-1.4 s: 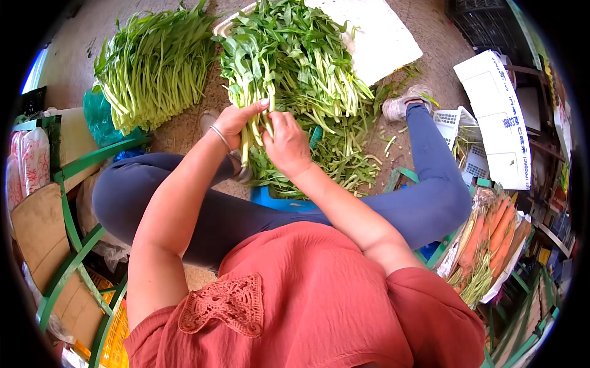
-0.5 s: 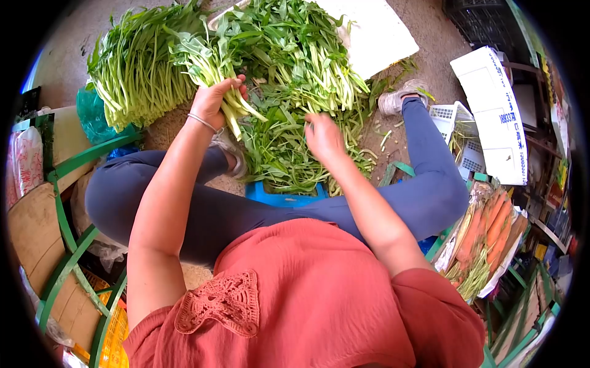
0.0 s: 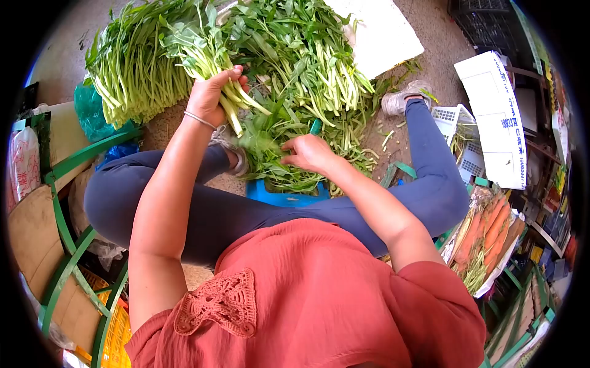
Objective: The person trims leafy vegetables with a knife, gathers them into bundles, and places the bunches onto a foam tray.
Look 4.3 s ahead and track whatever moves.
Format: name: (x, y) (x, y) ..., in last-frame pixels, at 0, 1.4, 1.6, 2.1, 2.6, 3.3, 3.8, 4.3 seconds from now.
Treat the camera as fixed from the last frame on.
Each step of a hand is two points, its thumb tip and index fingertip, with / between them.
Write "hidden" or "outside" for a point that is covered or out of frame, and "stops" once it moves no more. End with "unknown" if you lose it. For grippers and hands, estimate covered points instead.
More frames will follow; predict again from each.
bunch of water spinach: (210, 64) (215, 71) (211, 69) (216, 69) (231, 89) (244, 87) (223, 80) (228, 82)
water spinach stalk: hidden (294, 78) (295, 76) (299, 74) (260, 88) hidden hidden hidden
left hand: (237, 69)/(241, 68) (243, 79)/(239, 75) (239, 80)/(234, 77) (242, 81)/(237, 77) (252, 98)/(252, 106) (256, 107)/(259, 107) (244, 98)/(243, 97) (245, 103)/(244, 103)
right hand: (291, 153)/(291, 152) (295, 101)/(305, 100) (297, 101)/(306, 102) (315, 94)/(316, 94) (259, 131)/(268, 124) (271, 104)/(268, 114) (267, 176)/(271, 174) (268, 130)/(273, 129)

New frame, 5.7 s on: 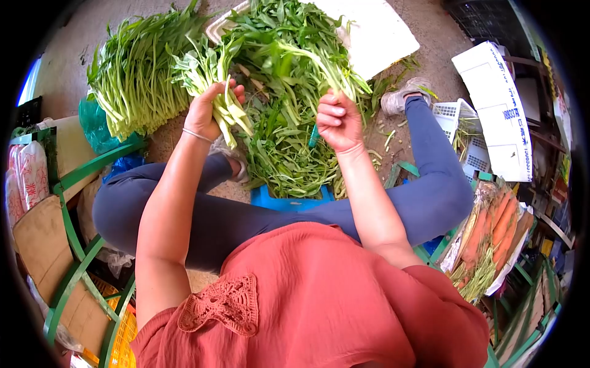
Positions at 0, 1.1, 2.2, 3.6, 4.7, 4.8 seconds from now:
bunch of water spinach: (212, 75) (220, 84) (217, 84) (227, 91) (221, 88) (221, 88)
water spinach stalk: hidden hidden hidden hidden (304, 90) (313, 74)
left hand: (223, 83)/(234, 82) (233, 95)/(239, 94) (231, 94)/(239, 94) (243, 99)/(247, 103) (235, 96)/(244, 100) (235, 95)/(243, 100)
right hand: (343, 94)/(337, 95) (281, 158)/(284, 151) (291, 109)/(280, 115) (286, 104)/(300, 105) (308, 108)/(308, 110) (321, 91)/(316, 94)

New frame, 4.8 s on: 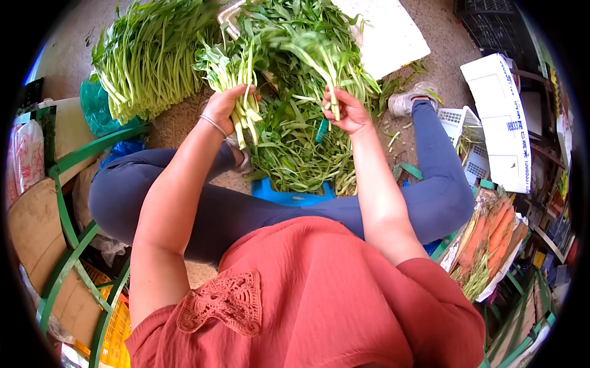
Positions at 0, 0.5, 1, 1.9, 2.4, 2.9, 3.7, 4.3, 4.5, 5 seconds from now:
bunch of water spinach: (232, 75) (252, 81) (243, 80) (254, 83) (260, 85) (255, 84) (254, 82) (226, 43) (234, 52) (225, 58)
water spinach stalk: (327, 69) (288, 89) (307, 83) (278, 79) hidden hidden hidden hidden hidden hidden
left hand: (246, 84)/(254, 89) (262, 91)/(273, 97) (256, 91)/(266, 93) (263, 95)/(271, 98) (265, 98)/(274, 99) (265, 97)/(273, 98) (267, 98)/(275, 99) (233, 53)/(251, 42) (239, 65)/(255, 60) (231, 58)/(241, 55)
right hand: (334, 87)/(329, 90) (284, 109)/(284, 111) (294, 104)/(293, 106) (279, 96)/(280, 96) (287, 86)/(287, 91) (284, 81)/(286, 83) (276, 100)/(280, 99) (301, 136)/(308, 123) (305, 103)/(308, 97) (319, 131)/(314, 130)

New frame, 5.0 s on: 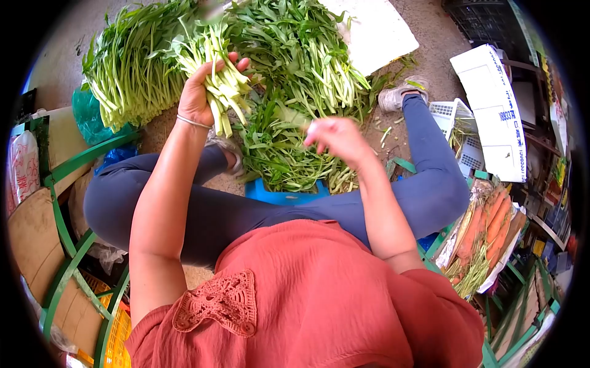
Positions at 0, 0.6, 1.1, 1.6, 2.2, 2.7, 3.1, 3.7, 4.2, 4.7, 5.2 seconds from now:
bunch of water spinach: (212, 61) (211, 61) (216, 62) (219, 67) (232, 70) (231, 75) (243, 81) (239, 72) (219, 60) (239, 70) (189, 54)
water spinach stalk: hidden (300, 86) (308, 89) (340, 86) (251, 83) (278, 87) (262, 93) hidden hidden hidden hidden
water spinach stalk: hidden hidden hidden hidden hidden hidden hidden hidden (312, 67) (271, 77) hidden
left hand: (218, 61)/(227, 57) (216, 64)/(228, 61) (221, 67)/(235, 63) (224, 72)/(239, 69) (246, 88)/(261, 81) (247, 95)/(256, 94) (252, 101)/(262, 96) (252, 94)/(260, 90) (233, 75)/(249, 67) (245, 89)/(259, 77) (201, 71)/(211, 57)
right hand: (308, 128)/(303, 128) (307, 109)/(311, 105) (315, 117)/(313, 118) (325, 107)/(330, 95) (279, 87)/(274, 98) (280, 84)/(284, 85) (269, 94)/(271, 94) (305, 97)/(308, 89) (322, 93)/(313, 90) (266, 104)/(260, 111) (260, 75)/(264, 73)

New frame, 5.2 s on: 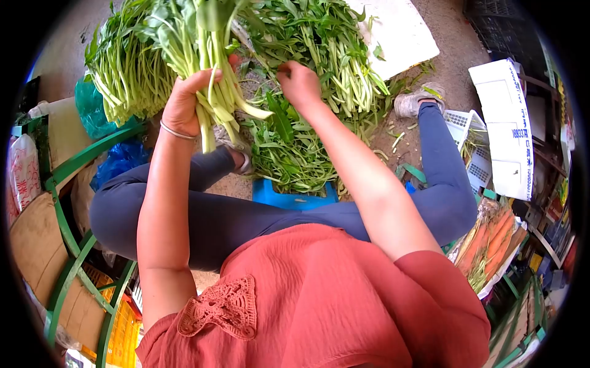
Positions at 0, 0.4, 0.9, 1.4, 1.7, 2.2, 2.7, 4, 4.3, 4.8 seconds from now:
bunch of water spinach: (201, 51) (207, 56) (230, 61) (192, 50) (208, 52) (262, 69) (254, 72) (253, 69) (239, 60) (204, 54)
water spinach stalk: hidden hidden hidden hidden (308, 89) (292, 86) hidden hidden hidden hidden
left hand: (215, 72)/(226, 54) (221, 67)/(231, 55) (248, 84)/(256, 68) (198, 56)/(215, 49) (217, 60)/(232, 51) (268, 92)/(286, 89) (271, 97)/(277, 88) (256, 90)/(276, 82) (235, 73)/(263, 57) (203, 56)/(221, 46)
right hand: (277, 73)/(280, 72) (304, 69)/(299, 66) (292, 31)/(295, 24) (284, 64)/(285, 67) (304, 99)/(314, 85) (296, 93)/(298, 82) (286, 103)/(288, 104) (280, 95)/(293, 81) (296, 102)/(313, 84) (317, 101)/(313, 97)

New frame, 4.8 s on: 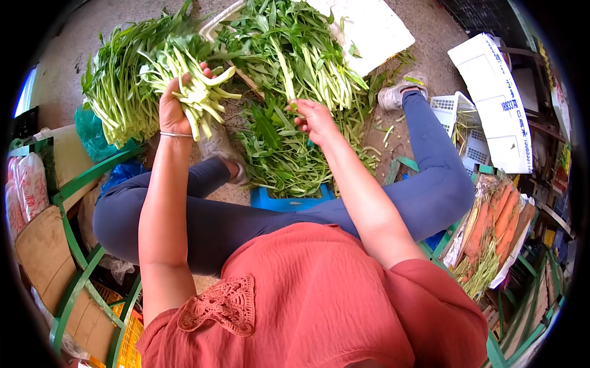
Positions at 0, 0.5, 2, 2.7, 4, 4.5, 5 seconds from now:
bunch of water spinach: (184, 74) (209, 76) (237, 81) (229, 81) (293, 85) (257, 69) (317, 64)
teal-handled knife: hidden hidden hidden hidden hidden (316, 132) (353, 160)
water spinach stalk: (285, 72) (272, 72) (255, 97) (271, 80) hidden hidden hidden
left hand: (183, 76)/(199, 65) (216, 84)/(235, 75) (248, 100)/(253, 87) (235, 97)/(257, 85) (254, 143)/(266, 93) (266, 78)/(283, 69) (347, 61)/(350, 63)
right hand: (296, 104)/(292, 101) (285, 114)/(280, 106) (280, 91)/(279, 98) (292, 120)/(284, 114) (279, 121)/(276, 115) (309, 137)/(320, 140) (329, 151)/(336, 143)

